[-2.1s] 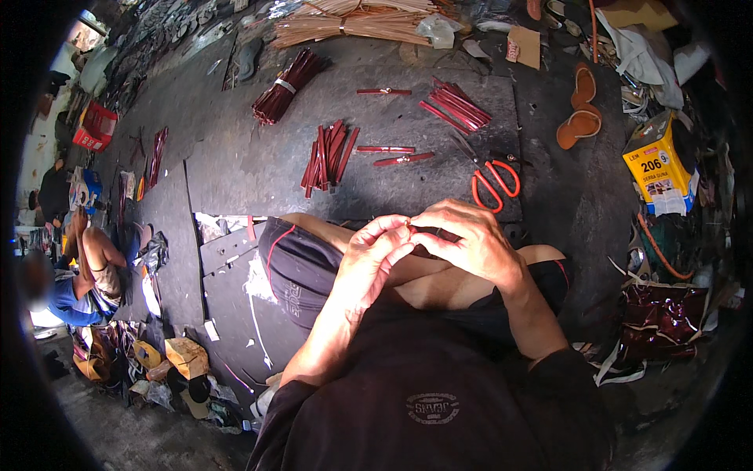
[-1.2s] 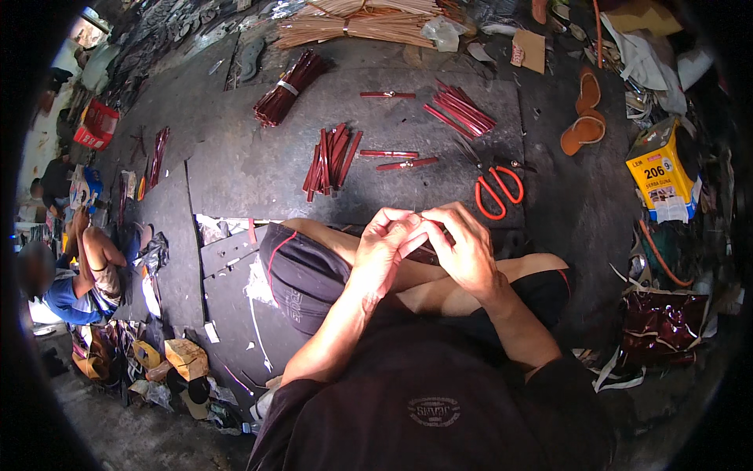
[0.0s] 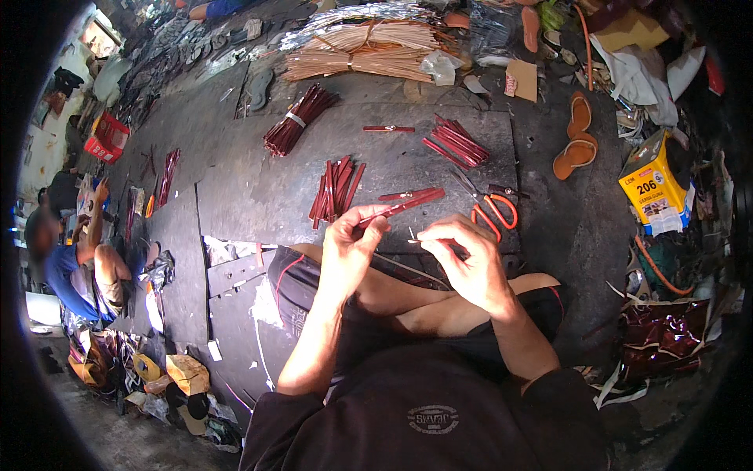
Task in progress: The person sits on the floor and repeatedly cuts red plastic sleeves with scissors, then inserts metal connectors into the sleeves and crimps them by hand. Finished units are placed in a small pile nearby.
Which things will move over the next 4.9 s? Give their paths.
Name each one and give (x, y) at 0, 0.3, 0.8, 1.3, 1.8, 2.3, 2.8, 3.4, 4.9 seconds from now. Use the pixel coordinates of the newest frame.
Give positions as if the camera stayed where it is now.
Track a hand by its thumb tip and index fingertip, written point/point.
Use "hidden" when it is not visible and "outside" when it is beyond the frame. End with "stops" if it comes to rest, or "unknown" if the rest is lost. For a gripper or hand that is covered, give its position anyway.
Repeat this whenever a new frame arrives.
glossy red plastic strip: (402, 207) (410, 223) (411, 227) (413, 237) (409, 238) (412, 264) (415, 260) (421, 246) (415, 257)
small metal connector: (413, 239) (404, 242) (410, 237) (410, 248) (411, 250) (418, 268) (418, 266) (421, 253) (415, 263)
left hand: (385, 219)/(388, 210) (390, 236)/(393, 222) (401, 246)/(401, 229) (407, 257)/(402, 237) (408, 259)/(397, 242) (408, 277)/(404, 258) (406, 277)/(406, 253) (417, 269)/(413, 242) (419, 279)/(415, 252)
right hand: (431, 244)/(429, 236) (422, 245)/(420, 237) (423, 247)/(424, 239) (424, 255)/(427, 243) (421, 257)/(429, 243) (430, 270)/(426, 244) (429, 276)/(432, 252) (431, 265)/(435, 248) (424, 274)/(430, 253)

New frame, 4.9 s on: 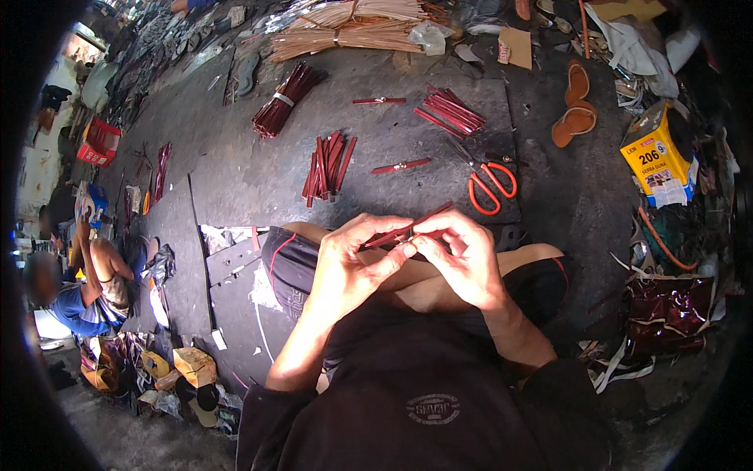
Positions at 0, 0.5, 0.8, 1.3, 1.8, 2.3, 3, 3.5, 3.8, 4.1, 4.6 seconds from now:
glossy red plastic strip: (407, 228) (406, 240) (407, 243) (409, 246) (404, 232) (406, 242) (409, 252) (404, 235) stops
small metal connector: (407, 235) (409, 240) (409, 245) (410, 246) (410, 237) (414, 244) (417, 253) (416, 236) (417, 237) (412, 238) (408, 238)
left hand: (412, 251)/(407, 223) (402, 255)/(404, 228) (403, 254)/(396, 236) (403, 257)/(399, 241) (399, 237)/(401, 223) (399, 250)/(403, 236) (400, 251)/(407, 243) (402, 247)/(404, 221) (405, 241)/(402, 219) (402, 244)/(393, 231) (405, 241)/(397, 228)
right hand: (418, 246)/(423, 224) (420, 250)/(420, 232) (421, 250)/(424, 236) (419, 251)/(426, 240) (429, 238)/(432, 216) (430, 251)/(427, 237) (431, 258)/(426, 244) (439, 246)/(430, 225) (435, 245)/(434, 228) (424, 247)/(428, 231) (417, 249)/(420, 233)

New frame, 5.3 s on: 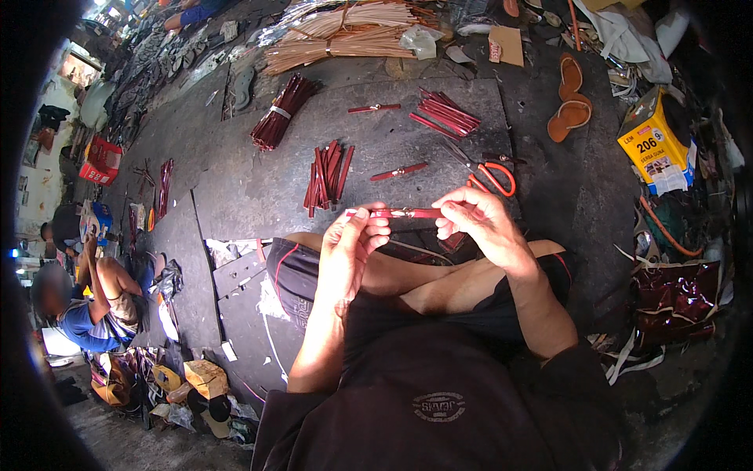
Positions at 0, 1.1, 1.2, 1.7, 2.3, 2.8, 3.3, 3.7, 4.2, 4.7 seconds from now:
glossy red plastic strip: (400, 213) (411, 191) (410, 200) (415, 227) (410, 227) (409, 225) (419, 250) (421, 254) (421, 245) (415, 220)
small metal connector: (401, 213) (412, 190) (411, 199) (424, 229) (425, 228) (421, 228) (418, 247) (418, 253) (420, 246) (418, 224)
left hand: (360, 211)/(375, 206) (386, 224)/(400, 216) (366, 219)/(383, 214) (401, 227)/(398, 218) (397, 232)/(397, 216) (418, 242)/(406, 207) (419, 269)/(425, 237) (420, 271)/(429, 240) (421, 256)/(424, 227) (423, 245)/(413, 213)
right hand: (448, 208)/(437, 206) (444, 217)/(430, 214) (454, 217)/(439, 212) (438, 240)/(440, 225) (440, 238)/(441, 227) (436, 240)/(437, 220) (436, 268)/(422, 234) (438, 266)/(429, 243) (440, 250)/(433, 231) (426, 237)/(433, 224)

